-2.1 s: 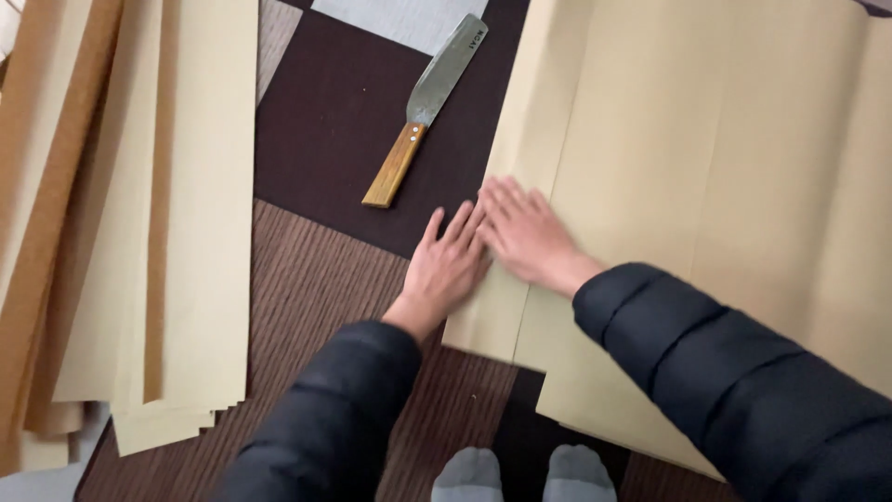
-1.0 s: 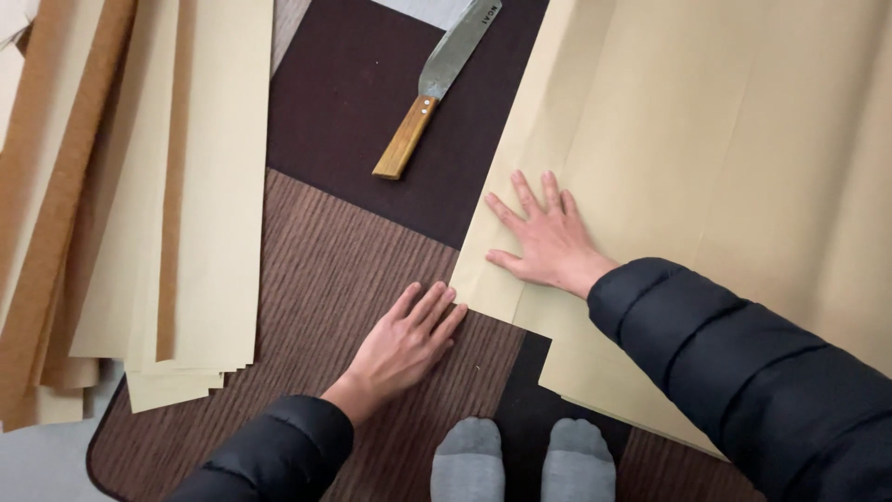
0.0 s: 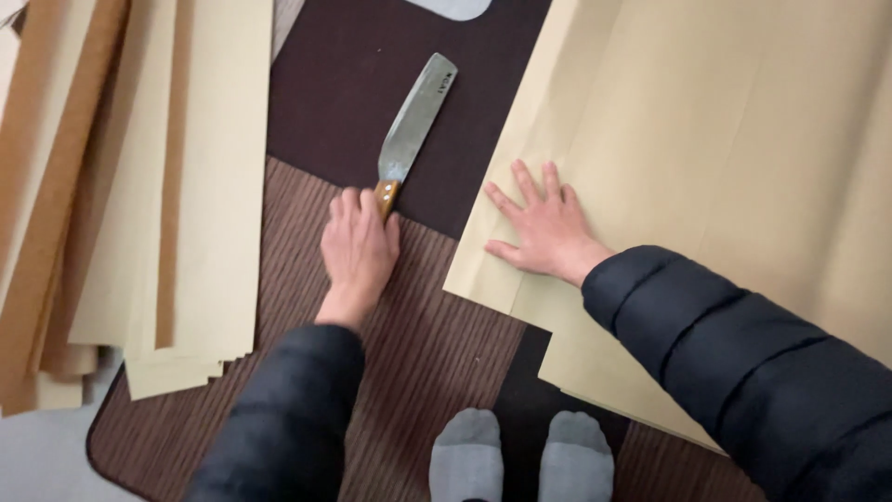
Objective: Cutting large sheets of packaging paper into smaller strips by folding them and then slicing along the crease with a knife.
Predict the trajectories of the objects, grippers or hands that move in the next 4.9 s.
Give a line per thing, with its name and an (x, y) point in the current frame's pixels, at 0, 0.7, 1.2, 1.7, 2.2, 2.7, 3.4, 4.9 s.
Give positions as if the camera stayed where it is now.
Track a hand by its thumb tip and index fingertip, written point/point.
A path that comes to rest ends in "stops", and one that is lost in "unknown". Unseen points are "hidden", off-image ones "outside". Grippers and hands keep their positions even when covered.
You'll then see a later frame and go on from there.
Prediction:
knife with wooden handle: (396, 167) (406, 360) (433, 398) (418, 382) (417, 366) (409, 379) (409, 360) (415, 324)
left hand: (395, 223)/(374, 213) (398, 398)/(380, 373) (418, 437)/(406, 404) (417, 418)/(397, 395) (421, 403)/(401, 381) (412, 414)/(390, 393) (412, 395)/(390, 374) (415, 359)/(394, 339)
right hand: (489, 245)/(492, 187) (488, 246)/(491, 184) (488, 247)/(493, 186) (488, 250)/(492, 190) (487, 253)/(492, 191) (486, 255)/(492, 193) (486, 257)/(493, 195) (481, 282)/(507, 201)

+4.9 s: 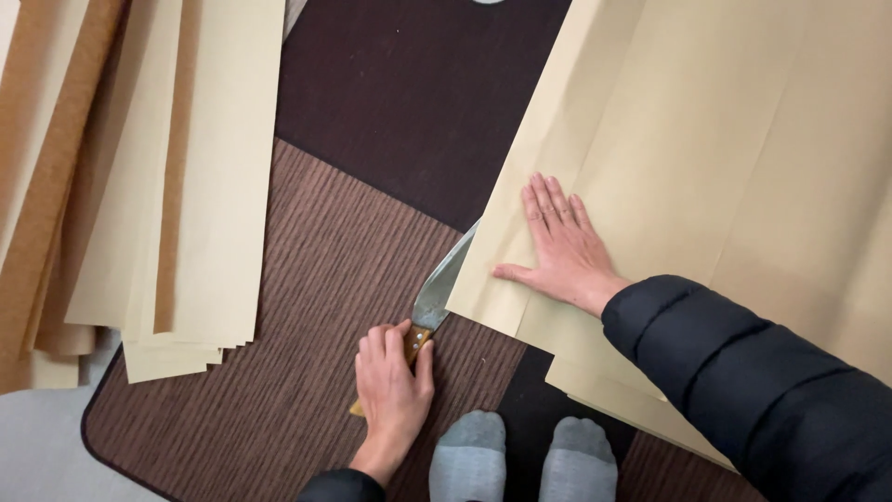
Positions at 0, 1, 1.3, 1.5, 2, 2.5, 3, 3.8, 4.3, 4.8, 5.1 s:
knife with wooden handle: (429, 311) (445, 247) (445, 247) (443, 245) (438, 265) (451, 219) (468, 170) (480, 123) (480, 123) (471, 152) (476, 137)
left hand: (427, 346)/(406, 324) (497, 293)/(495, 257) (490, 297)/(486, 261) (455, 286)/(433, 241) (434, 304)/(414, 278) (444, 257)/(427, 230) (466, 211)/(447, 186) (528, 196)/(523, 162) (502, 195)/(503, 158) (464, 201)/(445, 175) (468, 186)/(449, 161)
right hand: (497, 269)/(530, 186) (524, 150)/(543, 97) (528, 117)/(545, 66) (529, 119)/(546, 69) (528, 120)/(544, 70) (531, 116)/(552, 66) (527, 119)/(559, 66) (550, 64)/(569, 18) (572, 21)/outside stops

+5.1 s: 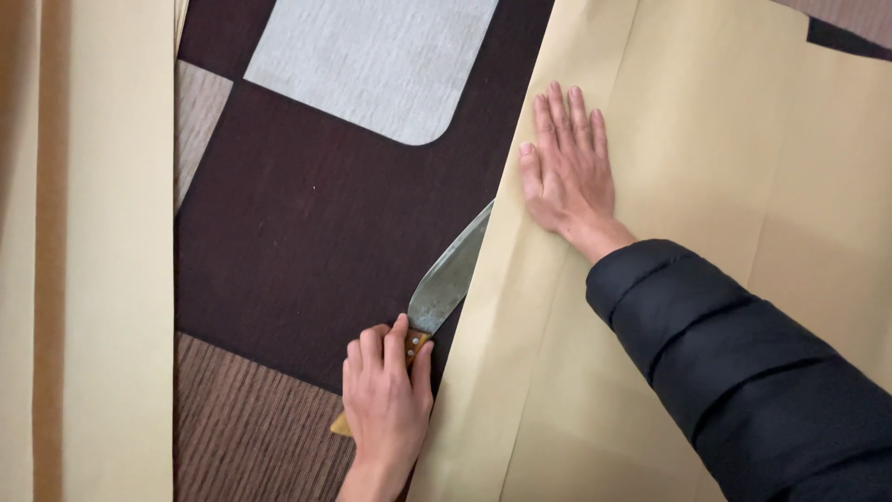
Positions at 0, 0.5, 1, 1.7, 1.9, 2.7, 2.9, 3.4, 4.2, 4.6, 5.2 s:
knife with wooden handle: (426, 315) (443, 253) (463, 186) (488, 88) (496, 66) (481, 38) (434, 122) (388, 249) (401, 328) stops
long tan paper strip: (525, 244) (525, 244) (525, 244) (525, 244) (525, 244) (525, 244) (525, 244) (525, 244) (528, 238) (538, 255) (454, 306)
left hand: (424, 346)/(400, 319) (444, 281)/(416, 260) (461, 225)/(434, 198) (484, 137)/(458, 112) (490, 114)/(463, 93) (477, 88)/(444, 75) (439, 166)/(398, 130) (394, 276)/(347, 226) (495, 501)/(509, 443) outside/(416, 461) outside
right hand: (529, 147)/(544, 94) (526, 146)/(552, 93) (523, 150)/(553, 90) (518, 154)/(550, 93) (517, 155)/(550, 94) (534, 141)/(557, 85) (531, 126)/(551, 134) (550, 204)/(555, 164) (588, 352)/(590, 319) (593, 344)/(566, 337) (476, 342)/(479, 306)

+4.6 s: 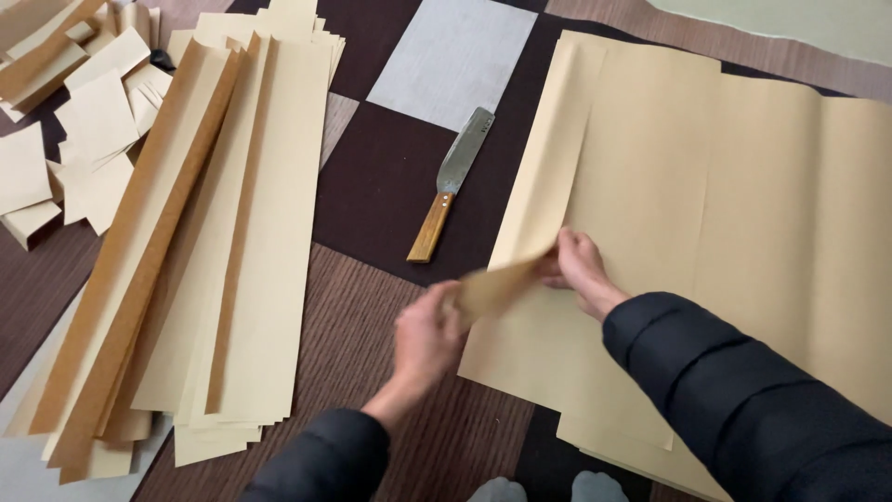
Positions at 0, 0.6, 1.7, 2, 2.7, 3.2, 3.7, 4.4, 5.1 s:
knife with wooden handle: (449, 184) (449, 184) (449, 184) (449, 184) (423, 190) (396, 203) stops
large tan paper sheet: (609, 230) (609, 230) (609, 230) (609, 230) (573, 228) (554, 216) (539, 213) (561, 234) (564, 244)
long tan paper strip: (537, 209) (481, 242) (183, 234) (155, 235) stops
left hand: (453, 311)/(455, 286) (396, 371)/(391, 352) (95, 365)/(45, 367) (251, 268)/(219, 233) (398, 266)/(396, 229) (422, 300)/(421, 265) (442, 307)/(438, 280) (502, 329)/(507, 286) (493, 349)/(503, 302)
right hand: (566, 231)/(554, 243) (492, 234)/(495, 221) (347, 274)/(367, 244) (419, 261)/(428, 242) (552, 325)/(551, 277) (532, 320)/(534, 271) (516, 323)/(519, 273) (527, 275)/(535, 288) (546, 284)/(556, 289)

